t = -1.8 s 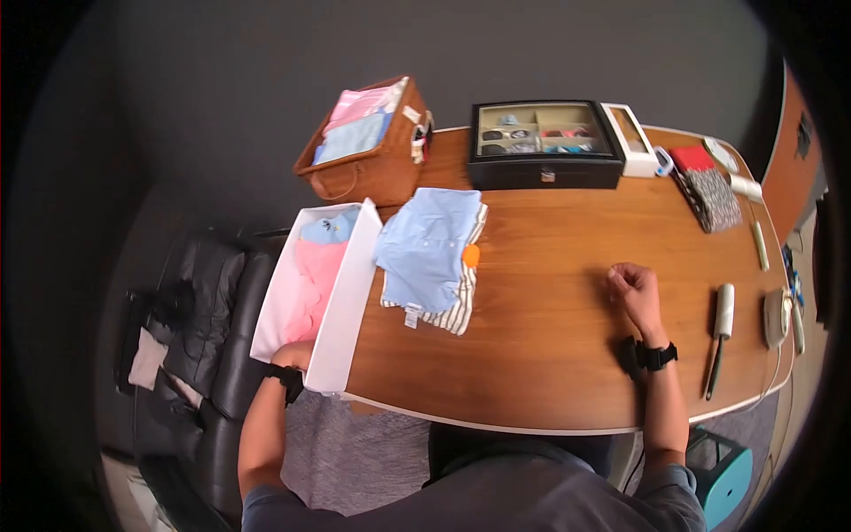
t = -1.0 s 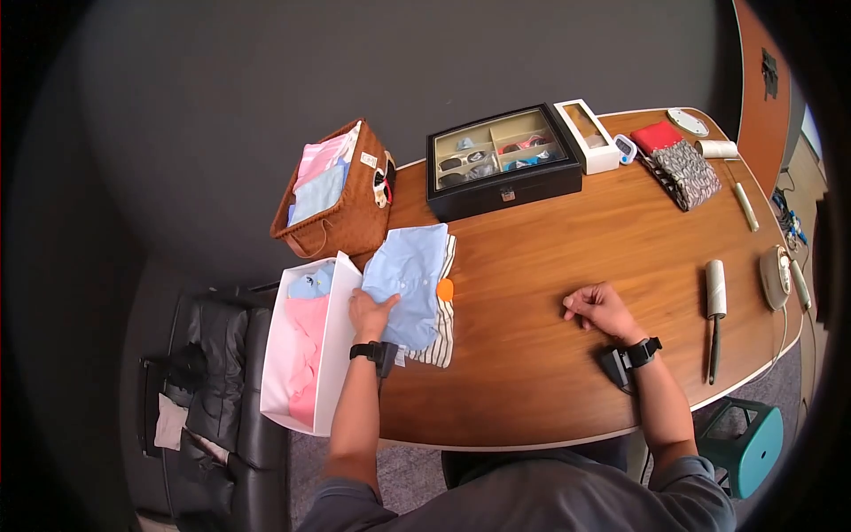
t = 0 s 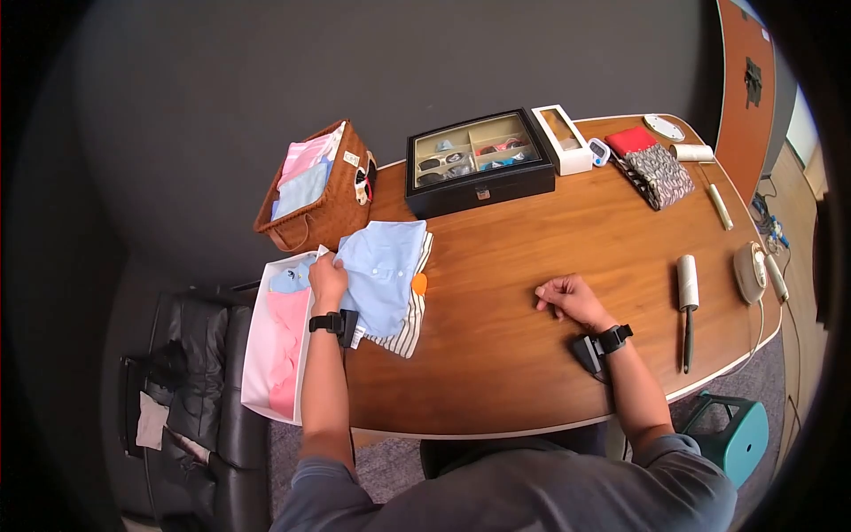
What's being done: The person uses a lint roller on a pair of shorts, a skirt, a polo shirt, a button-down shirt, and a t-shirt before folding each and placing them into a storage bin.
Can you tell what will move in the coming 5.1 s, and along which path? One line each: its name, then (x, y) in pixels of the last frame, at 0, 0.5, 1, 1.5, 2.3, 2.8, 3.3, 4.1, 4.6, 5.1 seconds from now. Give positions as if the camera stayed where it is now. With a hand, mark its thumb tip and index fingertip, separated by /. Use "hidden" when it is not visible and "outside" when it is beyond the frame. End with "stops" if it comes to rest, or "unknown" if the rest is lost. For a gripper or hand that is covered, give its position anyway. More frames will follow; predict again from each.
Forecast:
light blue button-down shirt: (380, 275) (374, 253) (534, 292) (535, 299) (540, 294) (535, 288) (525, 301) (526, 298) (497, 284) (497, 284)
lint roller with black handle: (689, 306) (689, 306) (689, 306) (689, 306) (689, 306) (689, 306) (689, 306) (689, 306) (691, 305) (543, 270)
left hand: (341, 261)/(336, 261) (345, 239)/(344, 229) (514, 354)/(520, 328) (513, 351)/(519, 336) (475, 212)/(462, 200) (518, 324)/(520, 310) (365, 270)/(370, 265) (483, 336)/(475, 284) (474, 352)/(470, 291) (482, 345)/(478, 279)
right hand: (539, 290)/(540, 303) (539, 290)/(541, 305) (616, 242)/(605, 250) (558, 325)/(572, 313) (613, 236)/(607, 234) (554, 299)/(545, 274) (538, 302)/(546, 289) (625, 221)/(628, 215) (686, 318)/(695, 329) (561, 303)/(563, 283)

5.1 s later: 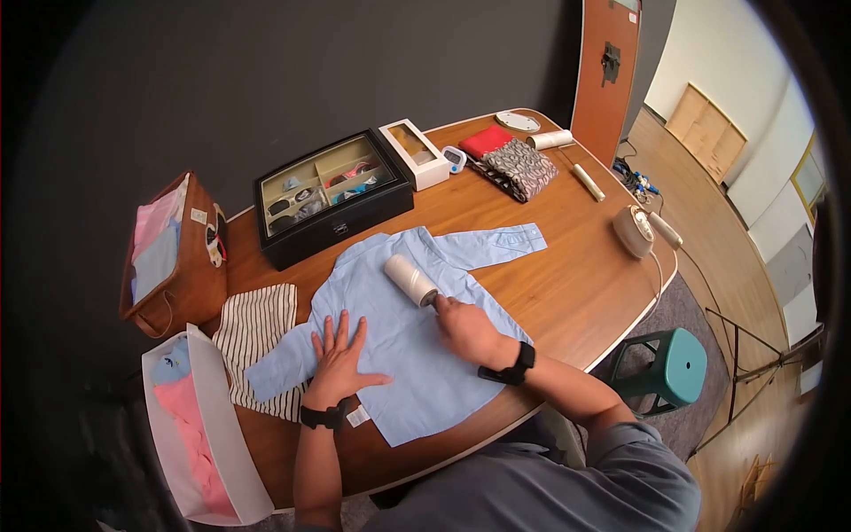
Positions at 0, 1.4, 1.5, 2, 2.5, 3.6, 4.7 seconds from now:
lint roller with black handle: (424, 294) (397, 316) (366, 329) (463, 277) (373, 323) (410, 349) (512, 292)
left hand: (387, 384)/(359, 320) (385, 381)/(338, 327) (385, 384)/(334, 331) (400, 399)/(369, 338) (375, 373)/(356, 337) (387, 377)/(351, 338) unknown
right hand: (453, 320)/(449, 301) (426, 334)/(423, 324) (398, 351)/(392, 335) (479, 307)/(478, 286) (414, 334)/(402, 318) (450, 371)/(441, 349) (523, 330)/(523, 318)

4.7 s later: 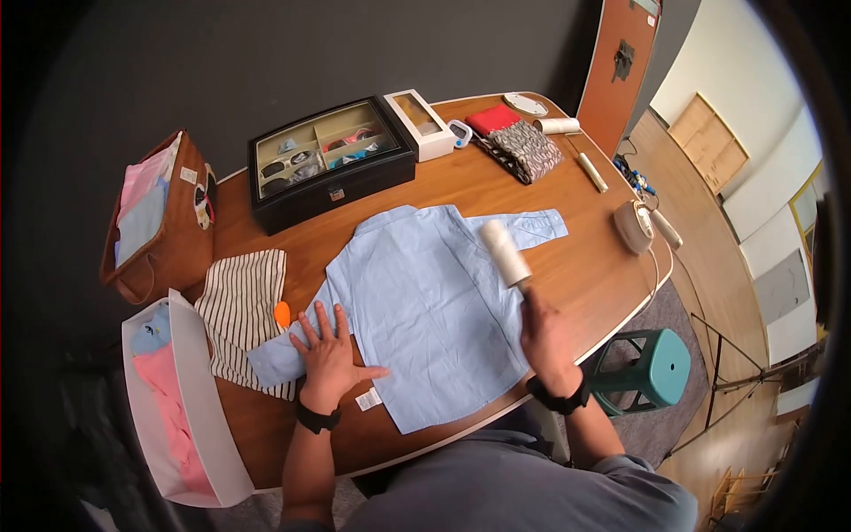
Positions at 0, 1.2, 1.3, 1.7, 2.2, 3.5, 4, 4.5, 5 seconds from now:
lint roller with black handle: (515, 273) (470, 287) stops

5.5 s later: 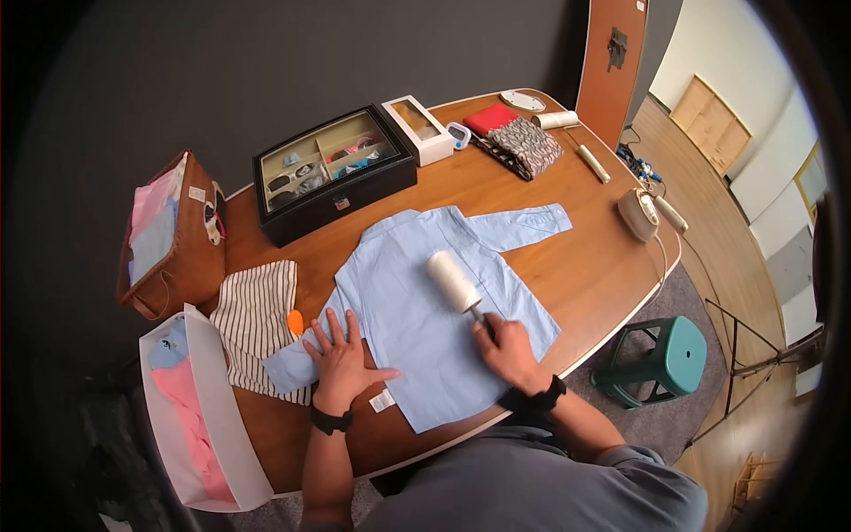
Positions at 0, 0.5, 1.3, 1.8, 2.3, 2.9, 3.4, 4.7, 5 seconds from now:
lint roller with black handle: (467, 301) (554, 300) (484, 360) (577, 324) (589, 330) (404, 319) (378, 293) (459, 438) (442, 312)
right hand: (475, 327)/(485, 332) (559, 325)/(566, 328) (506, 385)/(512, 374) (580, 349)/(585, 345) (593, 354)/(598, 352) (433, 336)/(443, 329) (409, 310)/(419, 303) (499, 419)/(480, 410) (472, 323)/(479, 310)

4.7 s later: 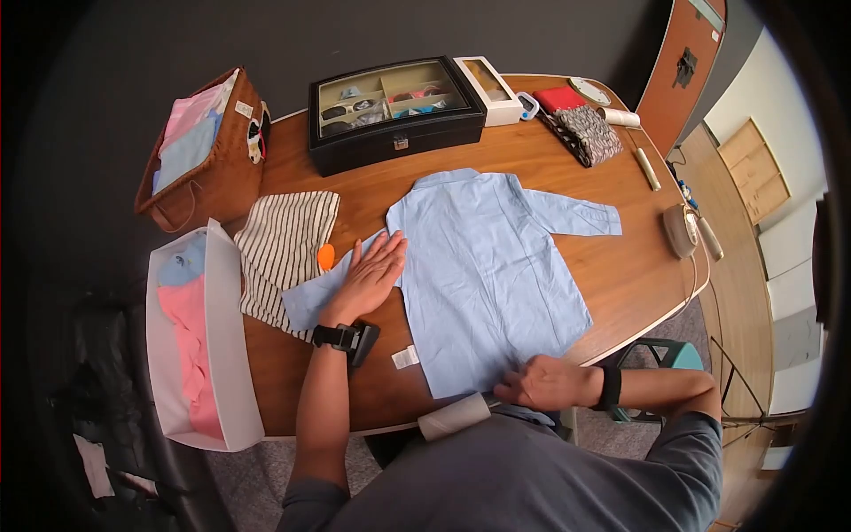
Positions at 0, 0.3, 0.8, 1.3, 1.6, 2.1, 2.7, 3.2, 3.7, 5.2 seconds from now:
light blue button-down shirt: (484, 275) (484, 275) (484, 275) (484, 275) (484, 275) (484, 275) (484, 275) (500, 281) (538, 286) (555, 235)
lint roller with black handle: (476, 408) (489, 273) (500, 339) (516, 331) (469, 369) (542, 327) (594, 311) (583, 280) (625, 255) (478, 254)
left hand: (400, 260)/(402, 241) (411, 275)/(406, 244) unknown
right hand: (520, 396)/(503, 383) (517, 291)/(526, 280) (538, 339)/(527, 329) (541, 350)/(548, 339) (497, 391)/(508, 382) (546, 359)/(557, 358) (594, 339)/(600, 341) (587, 309)/(596, 310) (625, 279)/(631, 284) (507, 284)/(511, 277)

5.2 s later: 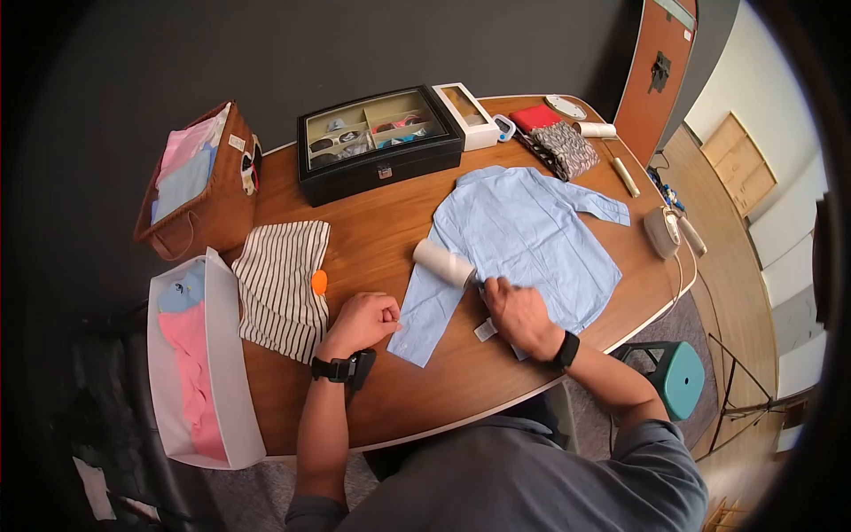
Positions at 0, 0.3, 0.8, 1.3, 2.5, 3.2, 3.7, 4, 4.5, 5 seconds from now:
lint roller with black handle: (461, 273) (460, 280) (460, 273) (482, 242) (435, 296) (448, 362) (457, 348) (457, 371) (621, 248) (618, 246)
left hand: (398, 325)/(393, 317) (398, 332)/(382, 328) (397, 335)/(378, 331) (394, 337)/(376, 331) (451, 227)/(438, 229) (439, 264)/(444, 230) (439, 269)/(443, 229) (442, 278)/(441, 230) (441, 345)/(425, 292) (391, 347)/(379, 335)
right hand: (491, 299)/(495, 292) (488, 303)/(493, 297) (483, 296)/(492, 292) (493, 265)/(505, 261) (450, 313)/(468, 308) (468, 374)/(486, 364) (477, 364)/(496, 358) (477, 387)/(496, 380) (618, 266)/(620, 275) (616, 267)/(623, 276)

